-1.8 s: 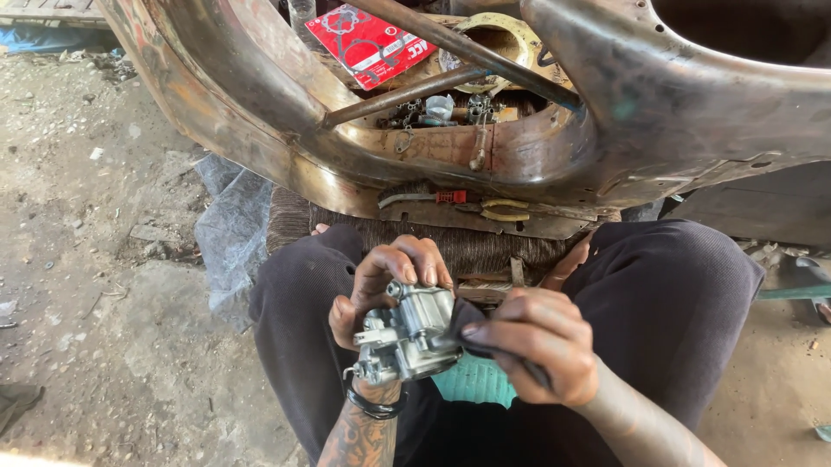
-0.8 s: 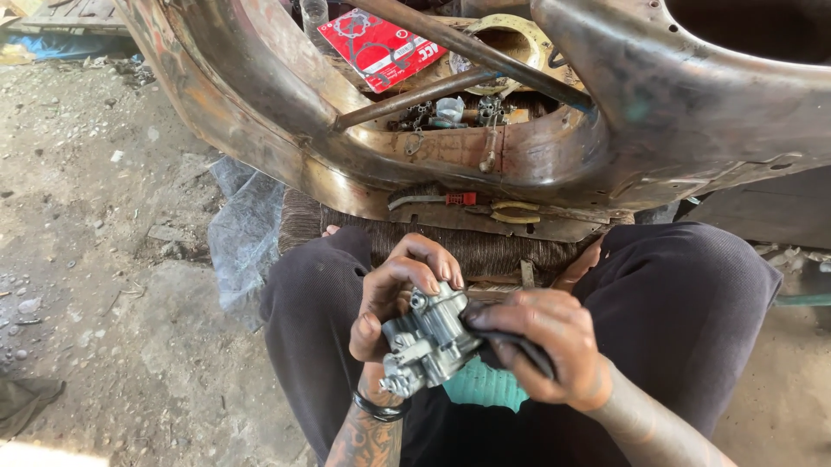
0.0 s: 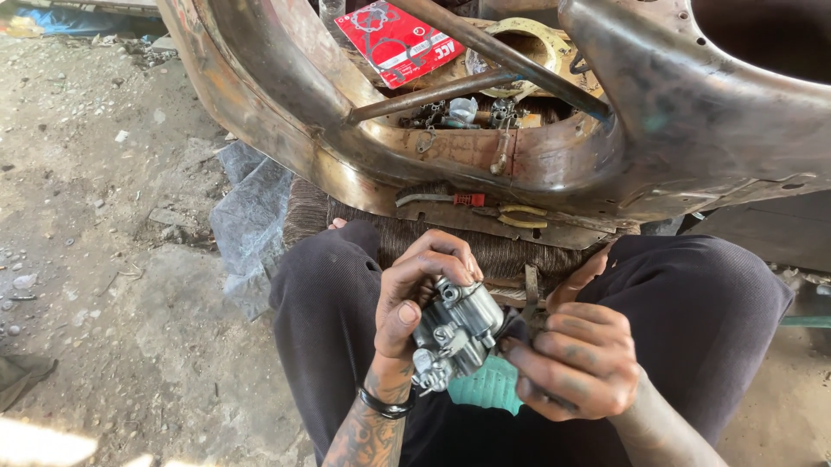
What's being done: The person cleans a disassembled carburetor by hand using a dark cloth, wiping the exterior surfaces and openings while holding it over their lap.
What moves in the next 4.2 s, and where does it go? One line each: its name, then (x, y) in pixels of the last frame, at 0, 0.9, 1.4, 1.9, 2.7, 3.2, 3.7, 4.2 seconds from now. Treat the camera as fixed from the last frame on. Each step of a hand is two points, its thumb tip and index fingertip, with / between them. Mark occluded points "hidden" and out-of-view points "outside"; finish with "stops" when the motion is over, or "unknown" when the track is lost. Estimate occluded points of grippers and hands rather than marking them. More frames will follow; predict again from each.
silver metal carburetor: (457, 332) (468, 320) (470, 319) (476, 324) (483, 323) (485, 324) (483, 319) (484, 304)
dark cloth: (513, 330) (529, 321) (529, 328) (547, 328) (540, 321) (542, 311) (555, 313) (557, 287)
left hand: (413, 309)/(467, 287) (460, 323)/(477, 269) (468, 335)/(480, 278) (462, 352)/(481, 287) (474, 316)/(489, 290) (474, 324)/(494, 294) (472, 321)/(495, 287) (460, 296)/(476, 260)
right hand: (518, 370)/(507, 351) (527, 323)/(510, 305) (521, 326)/(506, 306) (539, 317)/(518, 301) (540, 326)/(528, 305) (556, 312)/(549, 294) (542, 289)/(522, 277) (531, 300)/(555, 309)

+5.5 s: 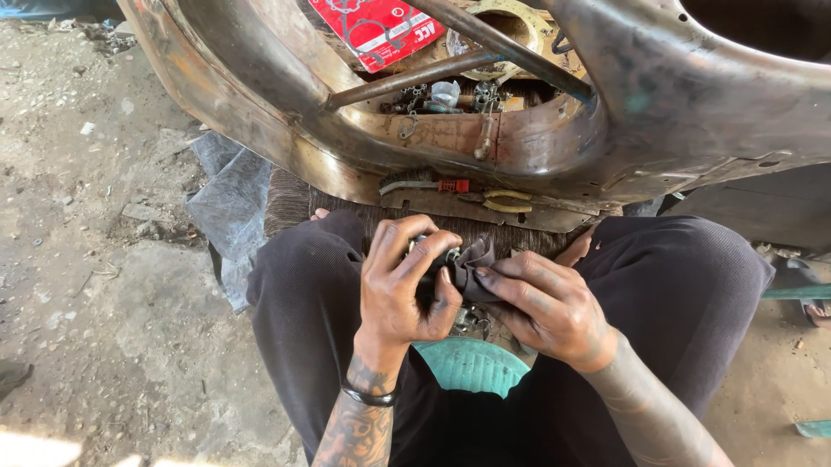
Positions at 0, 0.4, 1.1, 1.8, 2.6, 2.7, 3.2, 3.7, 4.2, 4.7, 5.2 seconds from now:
silver metal carburetor: (451, 270) (457, 273) (467, 281) (459, 268) (484, 302) (471, 294) (418, 249) (425, 255) (382, 262) (383, 280) (396, 283)
dark cloth: (476, 274) (491, 270) (502, 283) (485, 285) (542, 284) (544, 273) (460, 271) (460, 262) (510, 251) (442, 302) (445, 309)
left hand: (442, 271)/(459, 240) (448, 272)/(467, 242) (456, 286)/(479, 259) (445, 265)/(464, 238) (468, 265)/(505, 248) (453, 252)/(489, 239) (374, 228)/(407, 211) (382, 233)/(408, 214) (320, 238)/(361, 208) (353, 235)/(385, 218) (362, 236)/(398, 222)
right hand: (482, 296)/(480, 282) (483, 286)/(492, 287) (483, 300)/(487, 290) (498, 295)/(489, 288) (563, 284)/(574, 277) (576, 278)/(580, 267) (478, 285)/(464, 283) (467, 285)/(446, 263) (527, 268)/(506, 254) (459, 326)/(433, 305) (455, 329)/(435, 309)

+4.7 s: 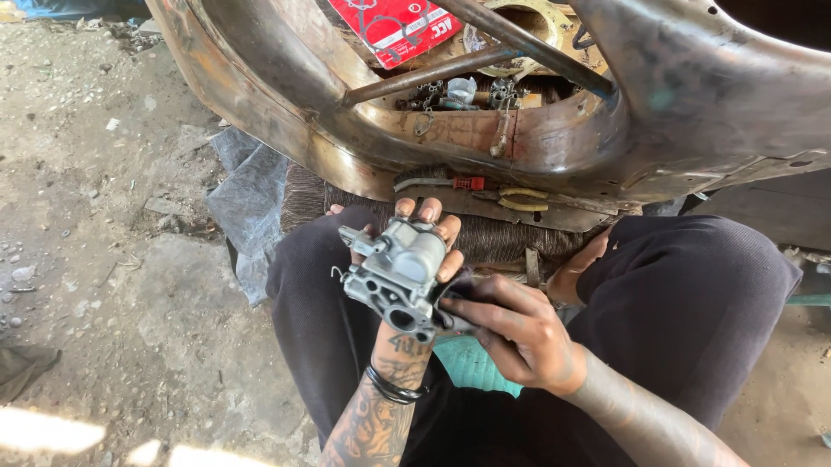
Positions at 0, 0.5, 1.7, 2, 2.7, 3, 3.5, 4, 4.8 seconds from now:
silver metal carburetor: (397, 275) (410, 278) (397, 249) (402, 250) (398, 255) (408, 258) (411, 260) (404, 261) (418, 261)
dark cloth: (457, 298) (459, 306) (482, 245) (489, 266) (520, 232) (459, 287) (473, 284) (524, 282) (484, 300)
left hand: (368, 230)/(400, 214) (377, 231)/(413, 218) (338, 242)/(361, 215) (342, 246)/(362, 211) (335, 250)/(365, 206) (354, 247)/(379, 212) (355, 267)/(368, 230) (334, 258)/(362, 216) (356, 250)/(392, 217)
right hand: (473, 323)/(447, 302) (469, 326)/(450, 305) (501, 264)/(473, 263) (520, 292)/(493, 278) (551, 235)/(519, 233) (484, 310)/(468, 302) (482, 325)/(464, 277) (516, 290)/(519, 274) (476, 313)/(481, 305)

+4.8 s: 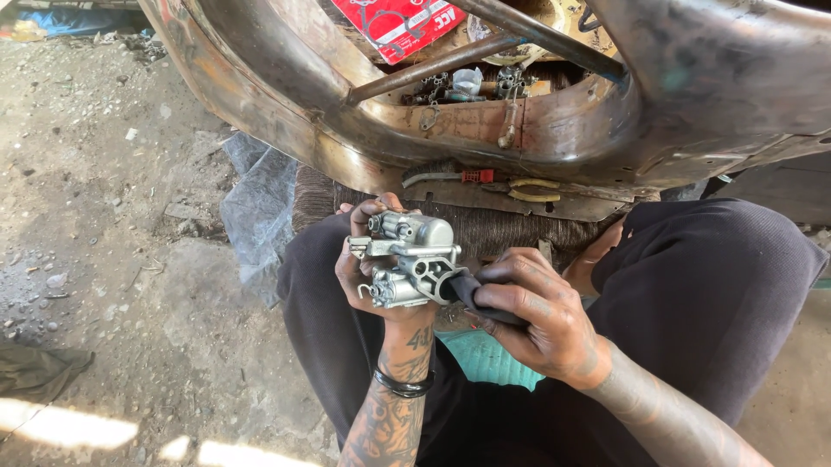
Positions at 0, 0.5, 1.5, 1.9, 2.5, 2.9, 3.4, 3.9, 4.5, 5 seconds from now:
silver metal carburetor: (412, 259) (416, 264) (409, 255) (408, 260) (415, 226) (414, 247) (389, 260) (411, 254) (437, 253) (384, 271)
dark cloth: (476, 297) (484, 295) (474, 285) (477, 294) (468, 260) (476, 288) (571, 254) (480, 295) (513, 261) (468, 313)
left hand: (350, 251)/(384, 216) (353, 256)/(377, 218) (353, 255)/(374, 217) (356, 282)/(371, 231) (373, 226)/(388, 210) (355, 228)/(379, 205) (320, 245)/(360, 201) (346, 248)/(375, 215) (379, 233)/(406, 211) (304, 271)/(336, 234)
right hand: (470, 310)/(474, 302) (468, 297)/(463, 287) (465, 300)/(449, 267) (472, 310)/(448, 262) (494, 268)/(458, 258) (480, 284)/(458, 264) (572, 254)/(570, 231) (465, 303)/(454, 276) (510, 274)/(503, 250) (459, 311)/(442, 298)

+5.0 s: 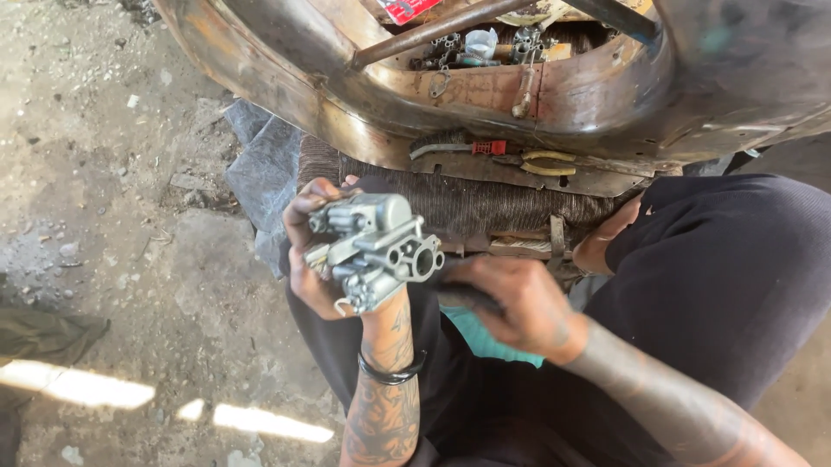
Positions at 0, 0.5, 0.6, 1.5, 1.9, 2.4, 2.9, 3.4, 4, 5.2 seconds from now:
silver metal carburetor: (375, 249) (406, 264) (405, 258) (432, 242) (426, 237) (433, 243) (400, 233) (415, 245) (426, 236) (441, 284)
dark cloth: (465, 293) (460, 294) (462, 289) (499, 290) (502, 269) (545, 257) (494, 279) (489, 294) (512, 290) (561, 243)
left hand: (290, 248)/(324, 209) (344, 293)/(364, 232) (341, 277)/(361, 228) (396, 276)/(382, 225) (373, 249)/(385, 208) (390, 260)/(397, 213) (350, 251)/(379, 206) (349, 263)/(373, 214) (368, 260)/(389, 207) (387, 310)/(422, 248)
right hand: (456, 291)/(438, 277) (461, 320)/(438, 295) (451, 305)/(434, 281) (484, 295)/(478, 279) (499, 266)/(481, 255) (537, 256)/(515, 240) (480, 270)/(463, 265) (469, 277)/(446, 269) (497, 285)/(474, 272) (555, 242)/(536, 241)

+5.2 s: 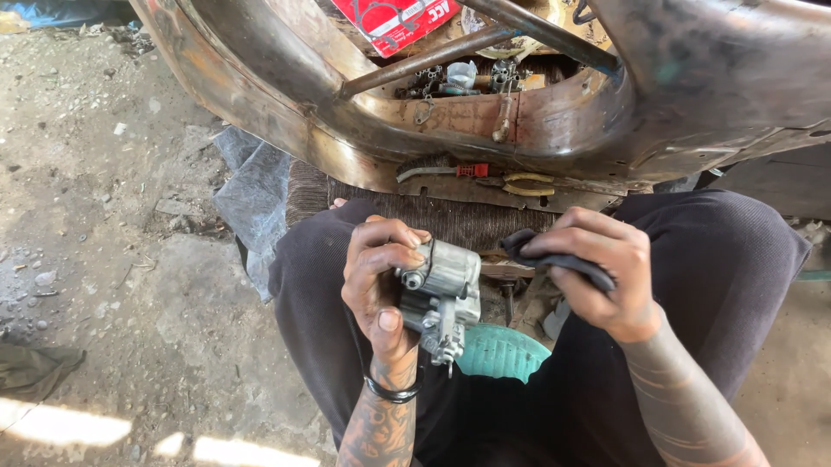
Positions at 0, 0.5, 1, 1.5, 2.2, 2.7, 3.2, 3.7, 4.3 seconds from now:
silver metal carburetor: (441, 298) (421, 298) (415, 295) (429, 297) (430, 304) (430, 287) (403, 284) (404, 286) (407, 339)
dark cloth: (552, 258) (488, 309) (479, 289) (491, 291) (507, 246) (496, 304) (508, 268) (477, 272) (485, 333)
left hand: (391, 324)/(421, 264) (354, 301)/(395, 262) (349, 291)/(387, 253) (372, 250)/(432, 245) (391, 228)/(451, 249) (391, 216)/(447, 231) (336, 232)/(394, 226) (357, 224)/(408, 219) (340, 277)/(409, 296)
right hand: (547, 257)/(528, 257) (504, 317)/(474, 303) (493, 315)/(464, 291) (505, 322)/(473, 296) (546, 261)/(501, 259) (506, 301)/(468, 282) (533, 275)/(492, 250) (523, 278)/(484, 262) (516, 336)/(474, 333)

